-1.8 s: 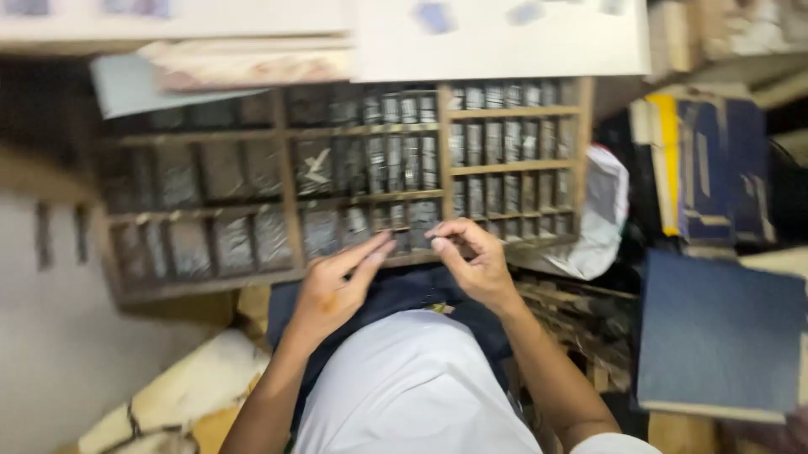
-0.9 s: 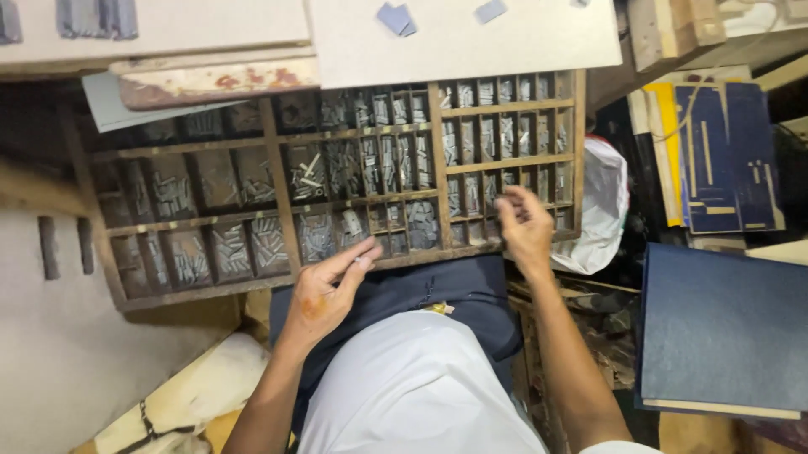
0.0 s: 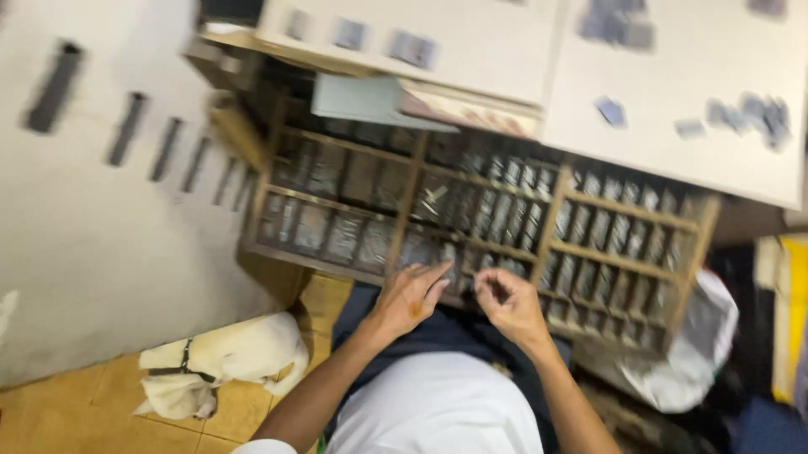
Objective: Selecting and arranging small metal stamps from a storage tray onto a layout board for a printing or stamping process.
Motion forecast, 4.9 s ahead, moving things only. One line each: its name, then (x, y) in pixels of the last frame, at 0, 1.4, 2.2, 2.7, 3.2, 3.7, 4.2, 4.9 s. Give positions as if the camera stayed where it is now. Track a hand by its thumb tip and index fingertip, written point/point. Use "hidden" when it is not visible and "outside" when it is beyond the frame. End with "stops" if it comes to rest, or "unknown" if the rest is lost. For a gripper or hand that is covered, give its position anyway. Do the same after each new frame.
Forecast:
small bunch of metal type: hidden outside outside outside (777, 18) (617, 241) (497, 300) (511, 267)
left hand: (445, 279)/(452, 261) (399, 243)/(401, 234) (400, 243)/(400, 237) (400, 241)/(401, 236) (400, 243)/(401, 236) (500, 258)/(500, 230) (490, 310)/(498, 306) (510, 274)/(523, 257)

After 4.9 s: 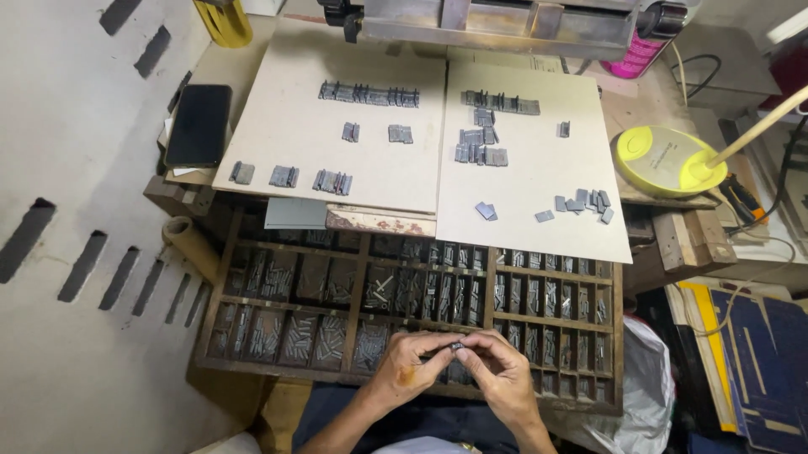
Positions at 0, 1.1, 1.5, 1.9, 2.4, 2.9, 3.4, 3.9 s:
small bunch of metal type: (456, 346) (450, 341) (427, 345) (412, 348) (418, 355) (441, 364) (486, 375) (482, 379)
left hand: (456, 352)/(465, 335) (447, 342)/(461, 329) (431, 351)/(434, 337) (419, 357)/(420, 343) (428, 362)/(429, 350) (449, 371)/(448, 359) (483, 374)/(494, 363) (485, 374)/(491, 370)
right hand: (461, 354)/(459, 343) (456, 346)/(458, 336) (501, 360)/(502, 353) (562, 359)/(564, 353) (567, 372)/(586, 358) (532, 377)/(550, 363) (499, 377)/(515, 361) (494, 389)/(510, 364)

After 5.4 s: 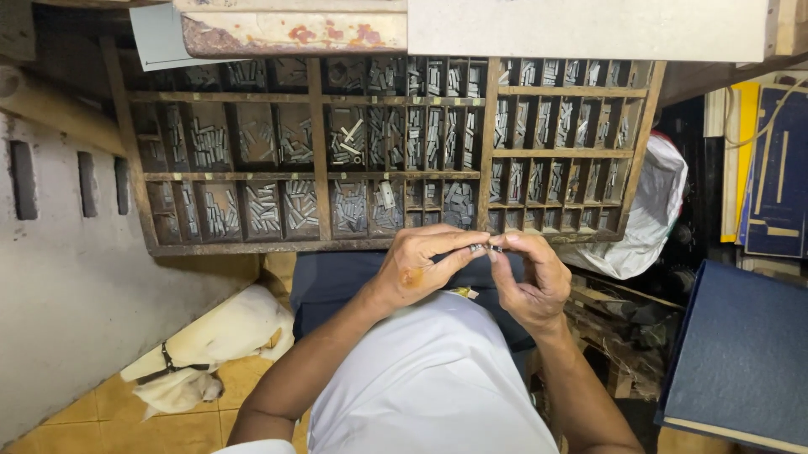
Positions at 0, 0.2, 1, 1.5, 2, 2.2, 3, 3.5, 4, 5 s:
small bunch of metal type: (477, 248) (478, 248) (432, 236) (438, 238) (428, 239) (426, 239) (459, 219) (457, 224) (427, 232) (447, 225)
left hand: (475, 247)/(487, 236) (475, 248)/(487, 237) (441, 245)/(444, 229) (448, 248)/(449, 231) (435, 249)/(439, 235) (431, 249)/(436, 236) (461, 219)/(474, 206) (451, 225)/(467, 211) (428, 236)/(437, 220) (447, 226)/(461, 210)
right hand: (494, 250)/(510, 236) (493, 249)/(509, 236) (579, 197)/(592, 191) (584, 196)/(608, 182) (575, 216)/(605, 201) (574, 213)/(583, 203) (524, 154)/(520, 146) (457, 228)/(461, 214) (568, 211)/(571, 207) (531, 164)/(528, 158)

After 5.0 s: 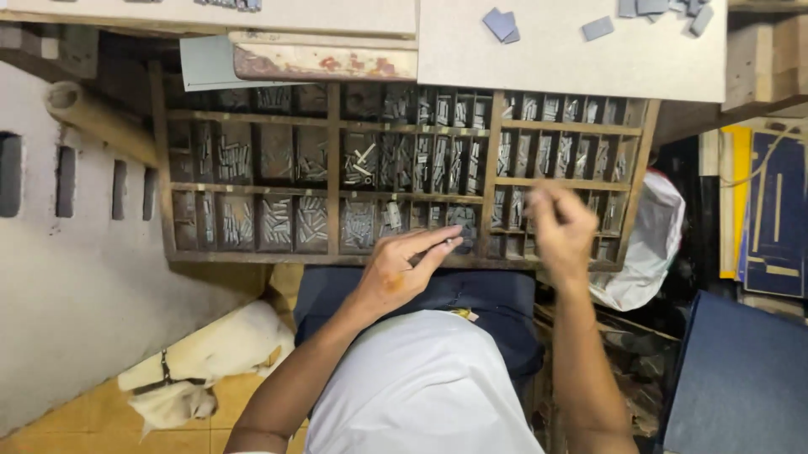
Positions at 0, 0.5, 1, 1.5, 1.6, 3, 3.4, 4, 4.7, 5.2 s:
left hand: (449, 242)/(463, 228) (399, 244)/(401, 226) (342, 210)/(335, 188) (339, 218)/(336, 195) (342, 219)/(339, 195) (345, 218)/(342, 194) (344, 218)/(340, 194) outside outside (408, 36)/outside
right hand: (531, 191)/(528, 186) (465, 252)/(464, 246) (431, 235)/(427, 231) (422, 243)/(419, 233) (462, 250)/(452, 233) outside outside outside outside (589, 56)/(583, 54)

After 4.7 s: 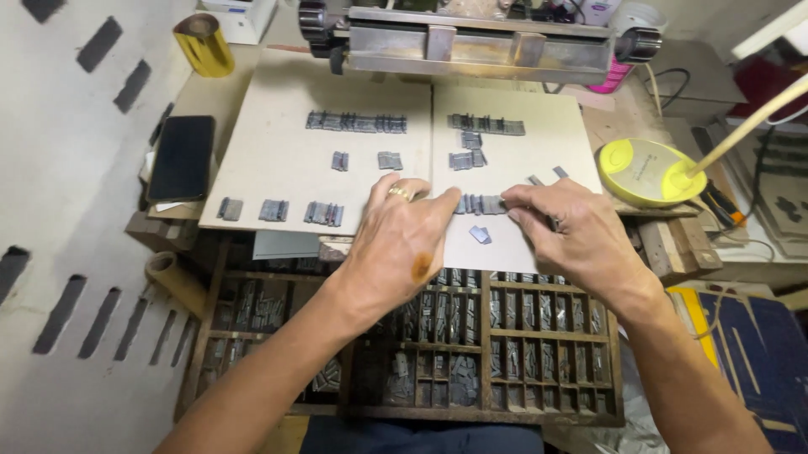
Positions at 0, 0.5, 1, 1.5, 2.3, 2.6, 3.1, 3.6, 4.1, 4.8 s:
left hand: (432, 220)/(458, 205) (428, 237)/(455, 196) (434, 225)/(455, 207) (432, 227)/(453, 207) (420, 196)/(439, 182) (425, 196)/(445, 178) (432, 192)/(457, 172) (428, 189)/(455, 177) (422, 193)/(451, 176) (427, 198)/(452, 186)
right hand: (520, 211)/(504, 199) (539, 251)/(536, 248) (500, 213)/(498, 214) (542, 193)/(538, 180) (522, 176)/(508, 158) (503, 172)/(488, 146) (501, 169)/(485, 150) (501, 173)/(486, 155) (474, 175)/(465, 154) (476, 166)/(456, 147)

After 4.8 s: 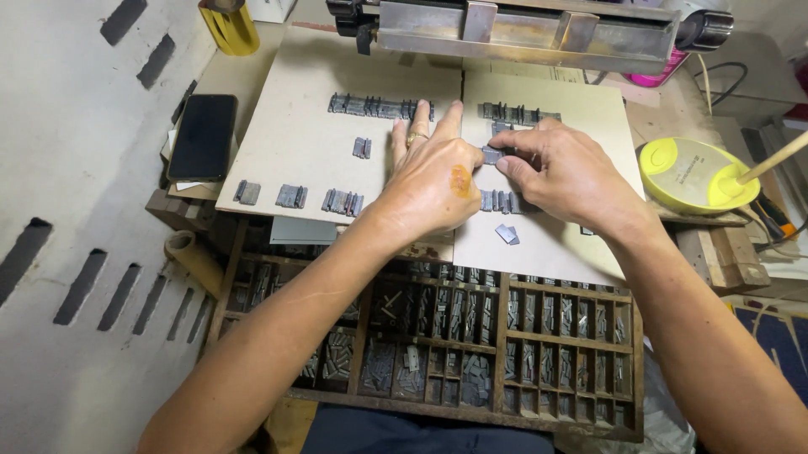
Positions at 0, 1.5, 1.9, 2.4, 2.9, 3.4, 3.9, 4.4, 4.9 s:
left hand: (455, 190)/(482, 179) (465, 167)/(499, 138) (474, 167)/(499, 145) (493, 171)/(502, 153) (477, 166)/(494, 156) (463, 157)/(496, 150) stops
right hand: (510, 159)/(489, 137) (527, 172)/(519, 130) (524, 174)/(514, 130) (507, 175)/(498, 134) (508, 174)/(494, 128) (528, 164)/(512, 122) (526, 164)/(508, 127) stops

